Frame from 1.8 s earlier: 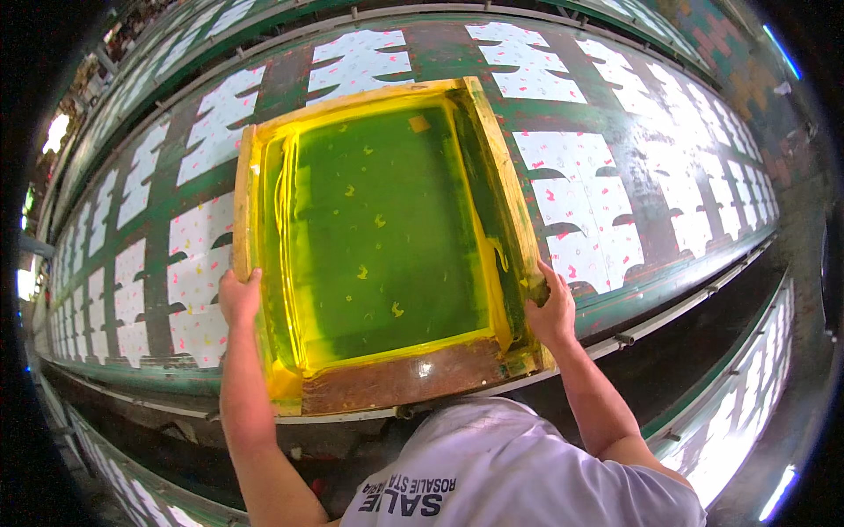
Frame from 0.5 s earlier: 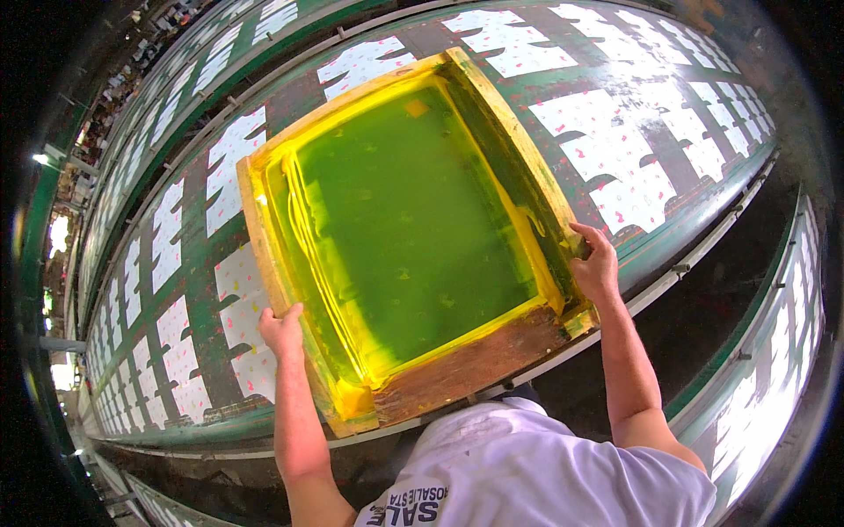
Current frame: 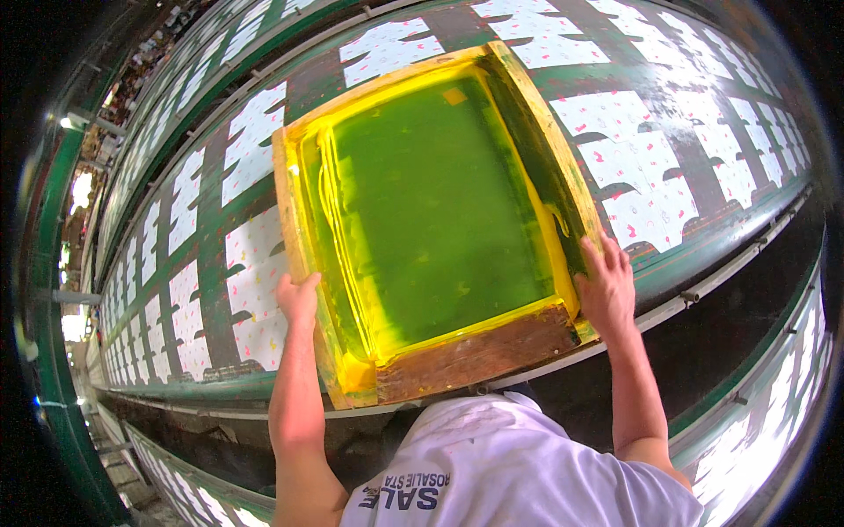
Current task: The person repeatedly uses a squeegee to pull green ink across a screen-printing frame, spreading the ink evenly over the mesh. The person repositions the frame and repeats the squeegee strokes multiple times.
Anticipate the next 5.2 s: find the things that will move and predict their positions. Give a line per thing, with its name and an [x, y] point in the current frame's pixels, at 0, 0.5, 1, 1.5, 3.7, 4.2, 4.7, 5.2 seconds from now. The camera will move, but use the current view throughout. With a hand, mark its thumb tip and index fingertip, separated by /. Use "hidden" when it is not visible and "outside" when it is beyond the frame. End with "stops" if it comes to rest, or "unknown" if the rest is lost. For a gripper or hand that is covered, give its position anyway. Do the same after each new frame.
wooden screen-printing frame with green mesh: [429, 217] [434, 231] [418, 247] [415, 238] [435, 229] [438, 220] [431, 223] [479, 200]
wooden squeegee: [477, 353] [465, 342] [458, 358] [437, 295] [463, 352] [464, 346] [466, 354] [507, 334]
left hand: [316, 274]/[304, 277] [325, 264]/[308, 271] [317, 252]/[305, 252] [314, 255]/[303, 255] [314, 264]/[299, 274] [307, 263]/[294, 278] [314, 275]/[300, 279] [326, 261]/[315, 264]
right hand: [582, 278]/[583, 242] [480, 355]/[452, 340] [472, 362]/[448, 347] [452, 304]/[423, 288] [455, 383]/[449, 349] [576, 270]/[586, 230] [586, 266]/[591, 227] [626, 239]/[627, 200]

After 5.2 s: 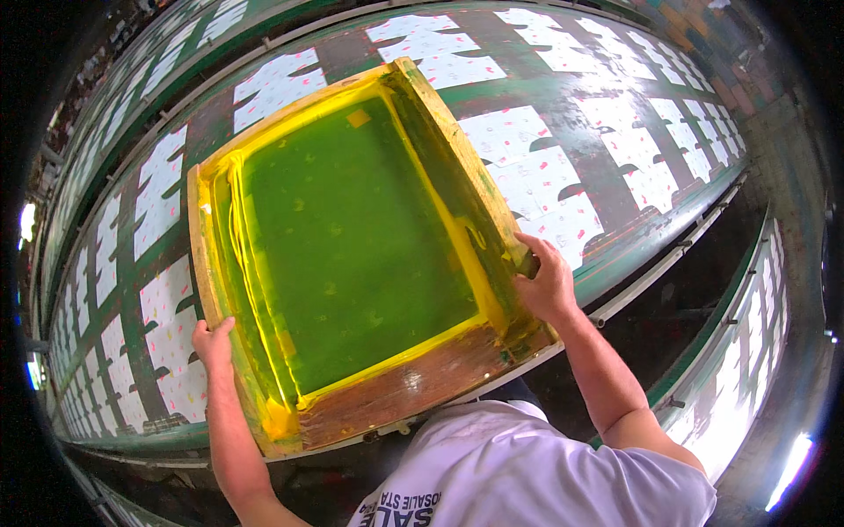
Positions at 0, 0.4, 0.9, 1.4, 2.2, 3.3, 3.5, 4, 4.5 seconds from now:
wooden screen-printing frame with green mesh: [359, 250] [465, 200] [515, 182] [500, 199] [509, 210] [498, 198] [496, 200] [504, 201] [512, 200]
wooden squeegee: [400, 383] [521, 329] [575, 300] [581, 295] [574, 293] [466, 85] [474, 92] [540, 196] [578, 286]
left hand: [229, 318]/[220, 322] [317, 274]/[301, 277] [390, 251]/[373, 255] [396, 248]/[376, 257] [407, 233]/[381, 236] [400, 247]/[375, 257] [398, 245]/[374, 254] [401, 234]/[374, 241] [398, 230]/[371, 234]
right hand: [521, 275]/[520, 234] [603, 238]/[601, 204] [632, 224]/[632, 196] [604, 309]/[586, 292] [586, 302]/[563, 287] [473, 85]/[452, 76] [475, 93]/[459, 83] [541, 199]/[527, 193] [574, 300]/[561, 284]

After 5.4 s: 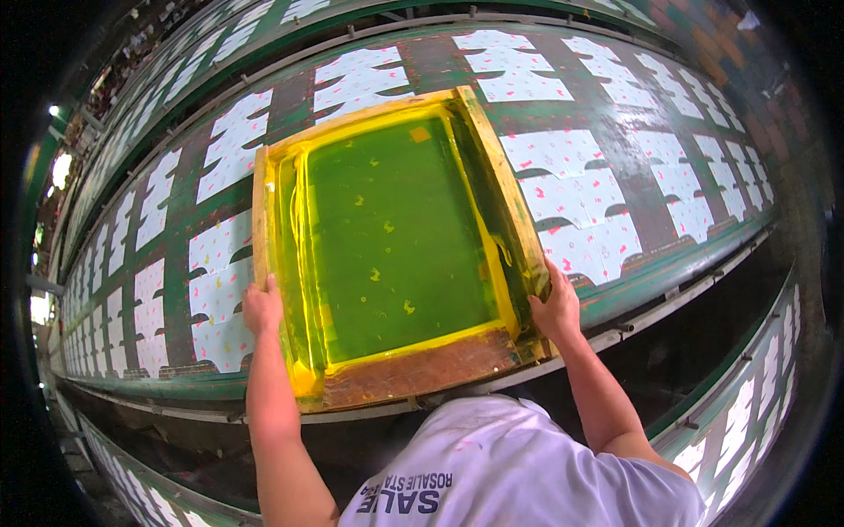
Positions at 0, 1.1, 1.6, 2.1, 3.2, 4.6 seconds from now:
wooden screen-printing frame with green mesh: [392, 244] [515, 203] [567, 195] [548, 216] [564, 205] [557, 209]
wooden squeegee: [422, 368] [558, 326] [611, 310] [617, 303] [602, 260] [553, 145]
left hand: [272, 276]/[258, 288] [372, 255]/[358, 260] [449, 243]/[433, 247] [452, 244]/[436, 249] [470, 233]/[455, 234] [463, 232]/[443, 240]
right hand: [533, 299]/[547, 259] [637, 257]/[638, 229] [669, 252]/[669, 229] [641, 315]/[632, 289] [613, 269]/[595, 255] [560, 148]/[545, 143]

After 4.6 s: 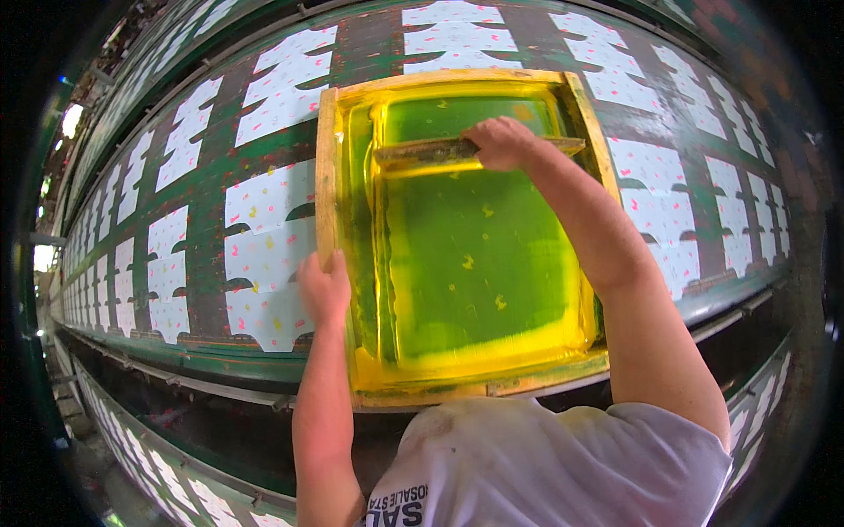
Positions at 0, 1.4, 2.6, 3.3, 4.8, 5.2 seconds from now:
wooden screen-printing frame with green mesh: [468, 231] [470, 217] [538, 218] [648, 213] stops
wooden squeegee: [477, 150] [503, 367] [534, 352] [658, 326] [673, 319] [667, 246]
left hand: [338, 253]/[323, 257] [330, 242]/[310, 257] [354, 244]/[341, 244] [538, 235]/[524, 234] [566, 227]/[544, 218] [564, 234]/[544, 223]
right hand: [485, 154]/[470, 146] [551, 368]/[553, 351] [654, 290]/[657, 265] [712, 281]/[716, 261] [684, 328]/[674, 314] [675, 257]/[663, 241]

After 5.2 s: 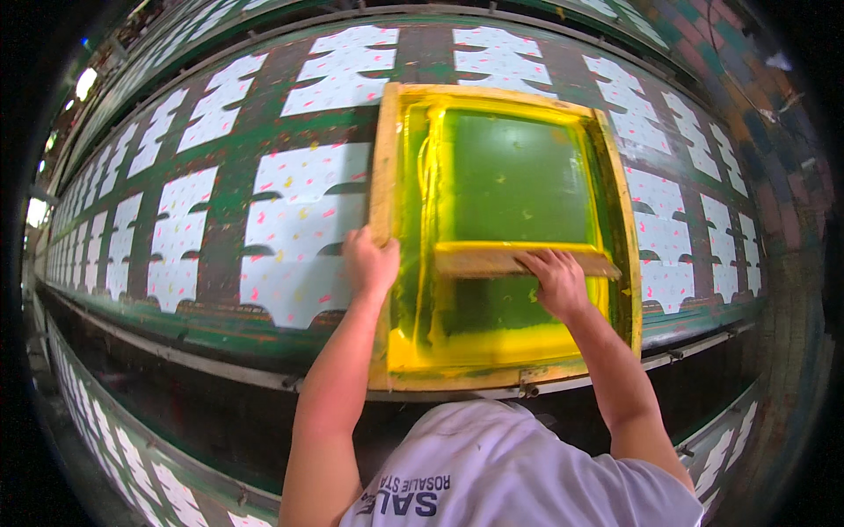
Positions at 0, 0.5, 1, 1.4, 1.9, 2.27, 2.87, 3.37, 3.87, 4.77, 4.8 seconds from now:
wooden screen-printing frame with green mesh: [508, 231] [501, 230] [499, 228] [502, 233] [511, 242] [508, 231] [523, 233] [526, 235] [587, 229] [658, 244] [657, 244]
wooden squeegee: [527, 262] [517, 127] [512, 117] [528, 206] [523, 338] [519, 355] [511, 357] [512, 361] [578, 348] [662, 343] [661, 343]
left hand: [389, 241]/[370, 230] [380, 253]/[366, 243] [380, 253]/[368, 242] [382, 240]/[362, 231] [388, 228]/[366, 219] [383, 226]/[359, 224] [371, 228]/[343, 237] [361, 244]/[347, 244] [418, 229]/[406, 228] [573, 255]/[562, 256] [571, 255]/[560, 256]
right hand: [542, 276]/[520, 256] [526, 131]/[506, 116] [526, 121]/[508, 108] [534, 207]/[515, 196] [530, 349]/[513, 331] [529, 379]/[509, 353] [617, 315]/[632, 287] [624, 311]/[634, 283] [670, 297]/[676, 273] [703, 305]/[708, 286] [703, 305]/[708, 285]

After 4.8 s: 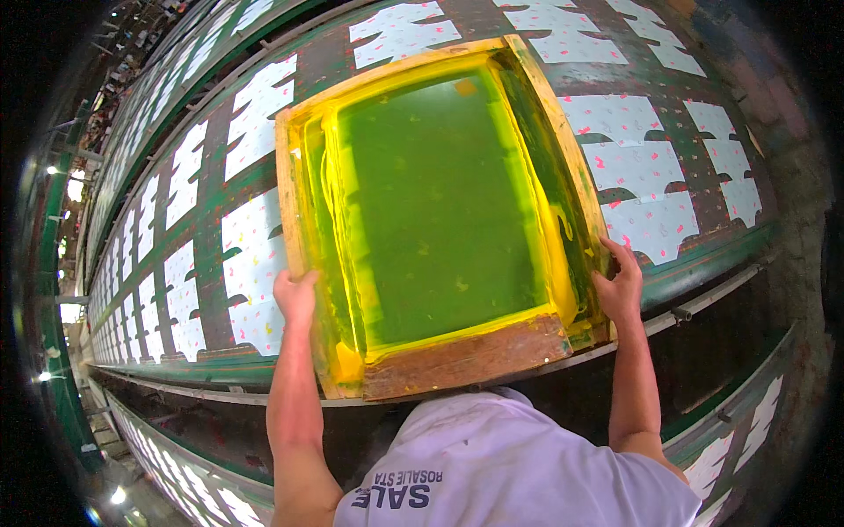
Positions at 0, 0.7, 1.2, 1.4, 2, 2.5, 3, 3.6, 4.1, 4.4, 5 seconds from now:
wooden screen-printing frame with green mesh: [437, 215] [445, 213] [437, 226] [435, 229] [431, 217] [429, 212] [432, 214] [441, 219] [441, 208] [448, 207] [448, 201]
wooden squeegee: [467, 356] [466, 345] [472, 346] [471, 346] [435, 169] [415, 84] [423, 125] [470, 303] [469, 337] [469, 332] [463, 341]
left hand: [314, 272]/[304, 276] [317, 229]/[308, 224] [320, 222]/[308, 222] [321, 220]/[309, 224] [309, 226]/[304, 232] [304, 233]/[302, 244] [300, 227]/[302, 245] [315, 220]/[291, 215] [316, 238]/[300, 239] [307, 243]/[294, 261] [308, 250]/[293, 257]
right hand: [600, 275]/[605, 240] [504, 360]/[478, 340] [493, 354]/[471, 336] [492, 357]/[468, 336] [445, 173]/[427, 165] [423, 87]/[407, 81] [435, 124]/[420, 120] [484, 307]/[461, 295] [492, 363]/[460, 337] [581, 316]/[561, 295] [581, 273]/[596, 231]

